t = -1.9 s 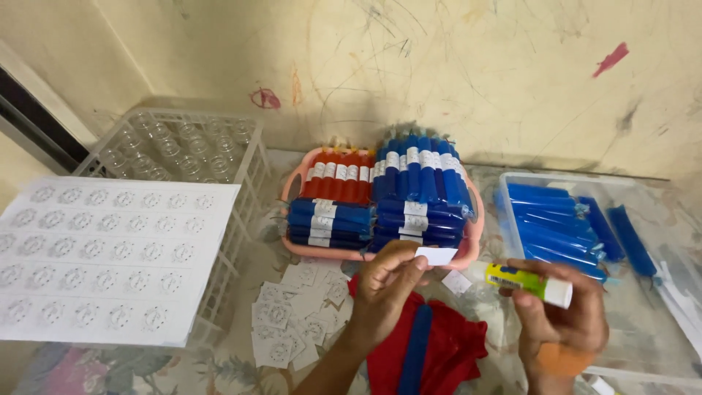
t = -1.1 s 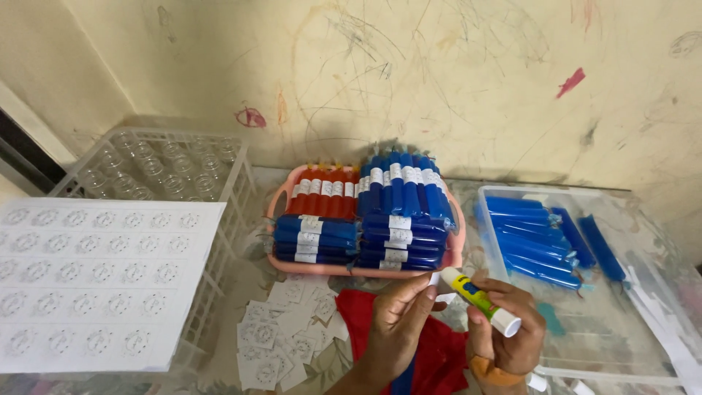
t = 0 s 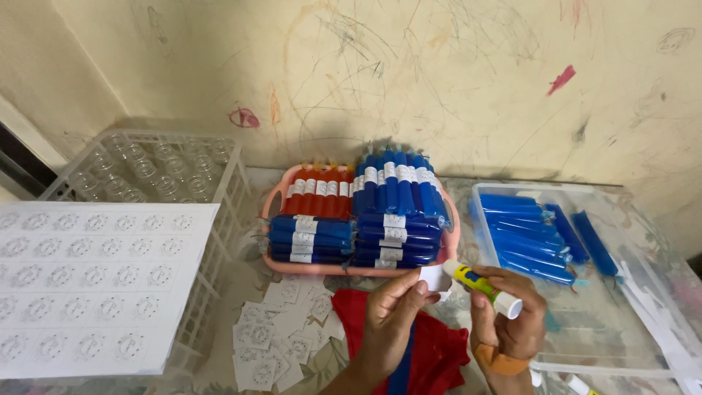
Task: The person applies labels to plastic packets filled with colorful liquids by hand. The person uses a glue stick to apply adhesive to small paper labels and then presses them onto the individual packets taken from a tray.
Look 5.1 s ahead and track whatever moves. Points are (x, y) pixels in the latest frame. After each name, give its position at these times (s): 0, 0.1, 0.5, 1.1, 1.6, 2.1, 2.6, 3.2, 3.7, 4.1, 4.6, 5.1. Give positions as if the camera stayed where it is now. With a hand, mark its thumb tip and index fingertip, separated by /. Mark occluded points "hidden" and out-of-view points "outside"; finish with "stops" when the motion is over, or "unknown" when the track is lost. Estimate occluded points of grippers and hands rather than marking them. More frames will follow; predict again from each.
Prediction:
small white paper label: (435, 278) (430, 274) (426, 268) (416, 264) (427, 264) (433, 269) (437, 273) (430, 266) (434, 270) (435, 278) (437, 284) (433, 277)
yellow and white glue stick: (482, 289) (474, 289) (471, 289) (455, 292) (452, 291) (450, 293) (461, 287) (457, 287) (461, 288) (469, 288) (468, 288) (476, 280)
left hand: (422, 286)/(429, 267) (417, 283)/(423, 262) (413, 280)/(418, 258) (404, 272)/(414, 251) (373, 270)/(423, 251) (382, 272)/(437, 257) (388, 276)/(439, 259) (386, 274)/(428, 253) (415, 280)/(430, 260) (421, 283)/(436, 260) (424, 285)/(437, 264) (413, 279)/(423, 260)
right hand: (474, 292)/(492, 283) (469, 292)/(489, 283) (466, 290)/(480, 283) (452, 293)/(464, 285) (448, 294)/(460, 285) (446, 293)/(458, 283) (458, 292)/(472, 281) (454, 289)/(469, 279) (455, 292)/(472, 283) (464, 291)/(481, 282) (467, 292)/(483, 281) (476, 284)/(490, 274)

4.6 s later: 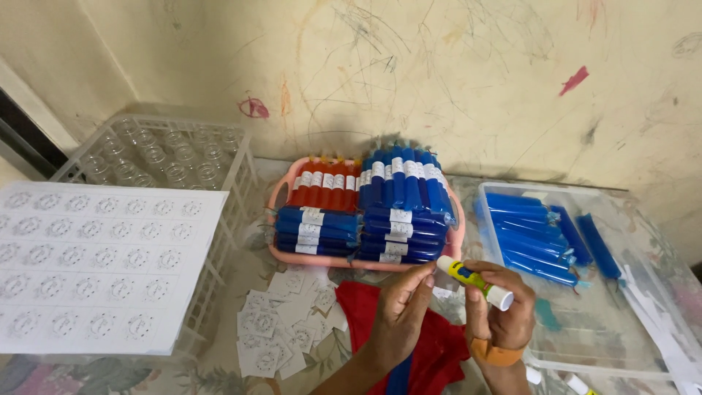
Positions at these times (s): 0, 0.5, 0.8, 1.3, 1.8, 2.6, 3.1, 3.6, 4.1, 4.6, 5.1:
small white paper label: (444, 276) (440, 270) (433, 264) (426, 256) (436, 259) (436, 260) (441, 271) (428, 257) (433, 260) (427, 256) (417, 251)
yellow and white glue stick: (475, 282) (483, 275) (481, 280) (458, 282) (451, 284) (457, 282) (464, 278) (465, 277) (473, 273) (461, 276) (499, 271)
left hand: (432, 278)/(444, 257) (420, 272)/(430, 254) (414, 267)/(424, 248) (408, 263)/(420, 244) (392, 263)/(435, 246) (418, 270)/(429, 248) (425, 275)/(435, 255) (412, 267)/(420, 245) (417, 269)/(430, 248) (410, 265)/(422, 244) (398, 261)/(406, 237)
right hand: (474, 286)/(490, 276) (483, 279)/(497, 269) (479, 283)/(497, 274) (454, 283)/(466, 274) (448, 289)/(461, 278) (453, 284)/(468, 275) (461, 284)/(478, 275) (462, 279)/(475, 271) (467, 277)/(483, 269) (455, 280)/(471, 268) (494, 273)/(520, 269)

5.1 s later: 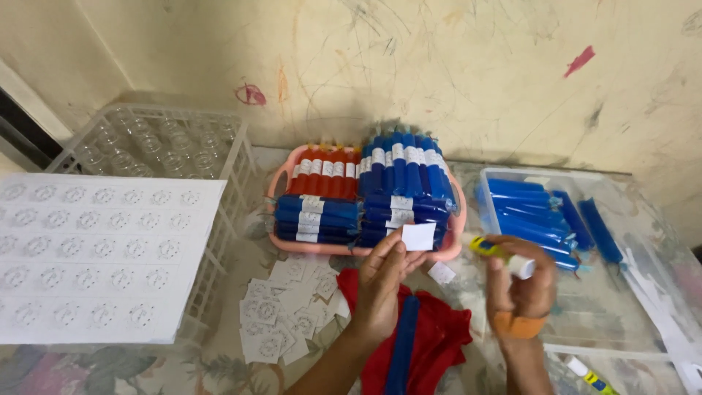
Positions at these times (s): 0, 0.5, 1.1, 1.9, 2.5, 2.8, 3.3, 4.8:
small white paper label: (418, 236) (412, 240) (432, 270) (447, 284) (425, 318) (409, 338) stops
yellow and white glue stick: (501, 255) (462, 281) (469, 277) stops
left hand: (399, 247)/(406, 223) (390, 242)/(398, 220) (426, 264)/(442, 254) (433, 269)/(456, 253) (395, 300)/(400, 304) (394, 322)/(399, 318) (397, 332)/(400, 315) (400, 334)/(403, 318)
right hand: (496, 257)/(522, 252) (464, 291)/(467, 281) (474, 268)/(471, 254) (464, 276)/(461, 272) (439, 312)/(437, 316) (420, 332)/(417, 335) (418, 334)/(417, 334) (415, 344)/(416, 326)

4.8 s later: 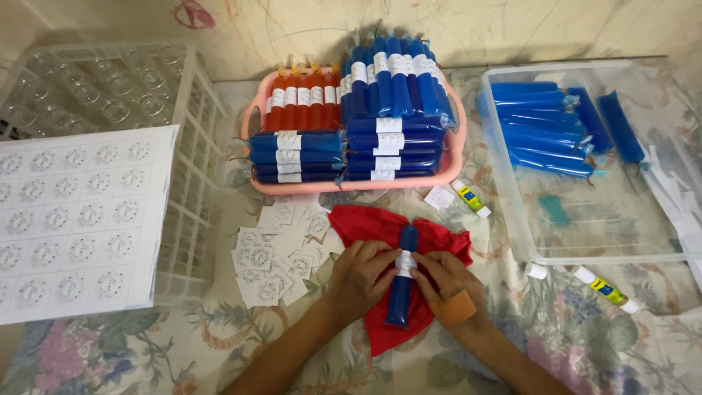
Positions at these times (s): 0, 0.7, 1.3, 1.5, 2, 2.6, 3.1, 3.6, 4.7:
small white paper label: (405, 264) (406, 264) (405, 262) (406, 257) (408, 256) (402, 257) (397, 257) (400, 250) hidden
blue liquid packet: (403, 275) (403, 276) (403, 276) (404, 276) (405, 275) (403, 273) (399, 272) (402, 265) (382, 81)
left hand: (397, 265)/(399, 250) (397, 273)/(396, 267) (396, 271)/(396, 261) (391, 269)/(397, 262) (381, 268)/(397, 258) (391, 254)/(389, 235) (388, 256)/(395, 245) (379, 250)/(388, 236) (371, 242)/(384, 231)
right hand: (415, 272)/(415, 255) (418, 274)/(421, 271) (408, 268)/(414, 254) (401, 261)/(414, 249) (401, 259)/(414, 241) (398, 262)/(409, 240) (396, 262)/(403, 237) (394, 257)/(396, 235) (389, 41)/(380, 40)

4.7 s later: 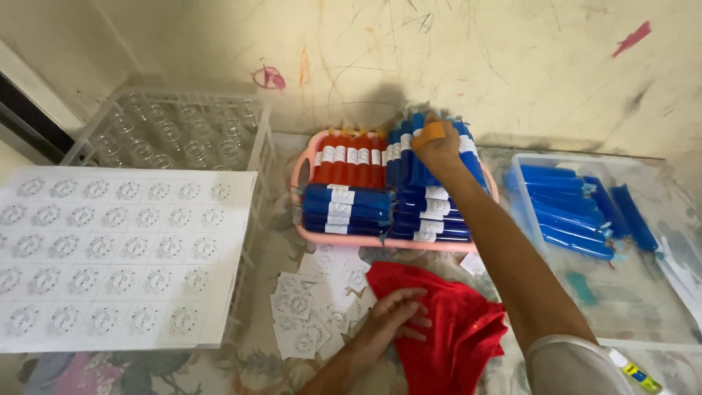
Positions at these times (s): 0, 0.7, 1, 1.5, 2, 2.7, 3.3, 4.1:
blue liquid packet: (418, 150) (434, 149) stops
blue liquid packet: (577, 246) (577, 246) (577, 246) (577, 246) (577, 246) (577, 245) (597, 231) (437, 317)
left hand: (418, 303)/(428, 292) (419, 302)/(428, 290) (418, 302)/(427, 291) (417, 301)/(426, 291) (416, 301)/(427, 290) (416, 300)/(427, 289) (421, 308)/(433, 299) (390, 289)/(395, 275)
right hand: (433, 120)/(423, 117) (437, 116)/(433, 115) (431, 162)/(417, 160) (572, 200)/(568, 181) (572, 223)/(573, 207) (574, 230)/(578, 221) (624, 247)/(622, 236) (468, 320)/(464, 304)

